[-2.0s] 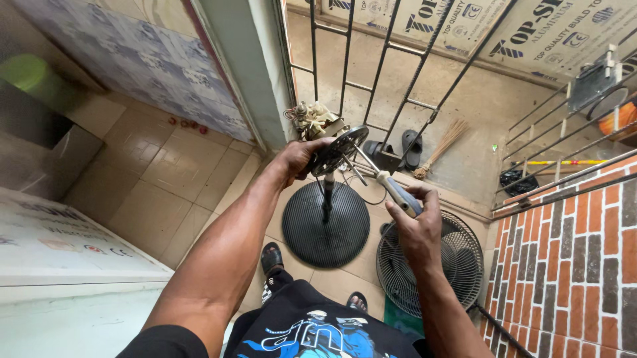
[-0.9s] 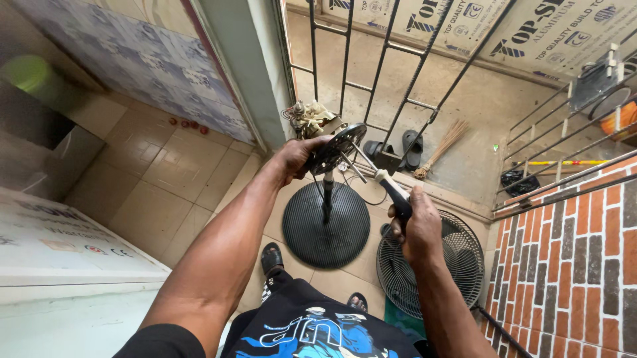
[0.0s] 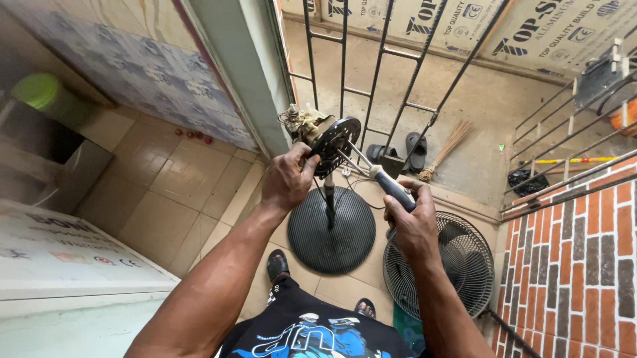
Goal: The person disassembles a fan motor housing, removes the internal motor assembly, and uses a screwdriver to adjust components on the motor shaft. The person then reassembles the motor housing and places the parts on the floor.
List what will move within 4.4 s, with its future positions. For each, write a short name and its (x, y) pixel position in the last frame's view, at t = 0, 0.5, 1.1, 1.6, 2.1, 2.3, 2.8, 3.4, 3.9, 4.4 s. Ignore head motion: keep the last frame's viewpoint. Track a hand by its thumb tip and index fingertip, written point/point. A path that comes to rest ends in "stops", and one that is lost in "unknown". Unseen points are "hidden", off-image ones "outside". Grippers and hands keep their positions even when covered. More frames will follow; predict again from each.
left hand: (316, 155)/(312, 156) (315, 156)/(311, 156) (313, 153)/(309, 156) (314, 153)/(309, 156) (314, 155)/(308, 158) (315, 157)/(308, 159) (318, 157)/(310, 158) (327, 153)/(320, 156) (327, 157)/(324, 160) (329, 161)/(327, 166)
right hand: (396, 191)/(398, 186) (402, 185)/(399, 185) (403, 183)/(398, 181) (398, 184)/(400, 180) (406, 191)/(399, 197) (410, 192)/(396, 200) (393, 204)/(390, 193) (393, 206)/(391, 193) (396, 204)/(394, 193) (405, 200)/(395, 191)

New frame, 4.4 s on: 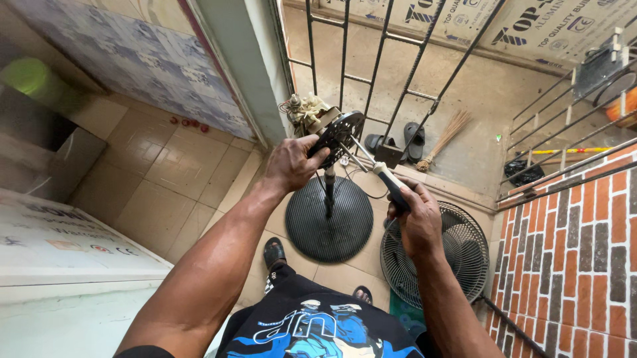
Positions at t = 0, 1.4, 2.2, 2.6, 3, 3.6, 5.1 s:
screwdriver with blue-grey and cream handle: (382, 171) (385, 199) (379, 269) (393, 305) (382, 335) (357, 337) outside
fan motor assembly with round black plate: (327, 131) (318, 114) (359, 140) stops
left hand: (327, 148)/(325, 152) (303, 126)/(295, 133) (257, 225)/(266, 208) (191, 270)/(202, 259) (198, 314)/(204, 304) (189, 353)/(197, 344) (275, 307)/(284, 305)
right hand: (405, 187)/(395, 178) (411, 218)/(400, 207) (405, 297)/(393, 281) (418, 334)/(404, 318) outside/(393, 350) outside/(367, 350) outside

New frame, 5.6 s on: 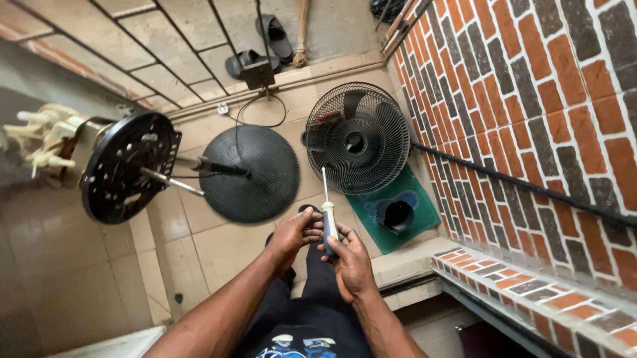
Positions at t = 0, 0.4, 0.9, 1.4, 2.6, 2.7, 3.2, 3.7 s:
screwdriver with blue-grey and cream handle: (327, 210) (361, 200) (333, 197) (330, 203) (338, 190) (338, 189) (331, 195) (331, 195)
left hand: (308, 210)/(322, 219) (328, 203)/(333, 210) (334, 203)/(326, 205) (330, 209)/(323, 210) (339, 195)/(336, 196) (343, 196)/(340, 198) (350, 203)/(345, 207) (347, 203)/(349, 201)
right hand: (333, 233)/(332, 220) (349, 221)/(352, 210) (369, 218)/(378, 216) (390, 210)/(401, 210) (374, 208)/(374, 207) (373, 207)/(373, 207) (378, 202)/(378, 201) (373, 203)/(372, 202)

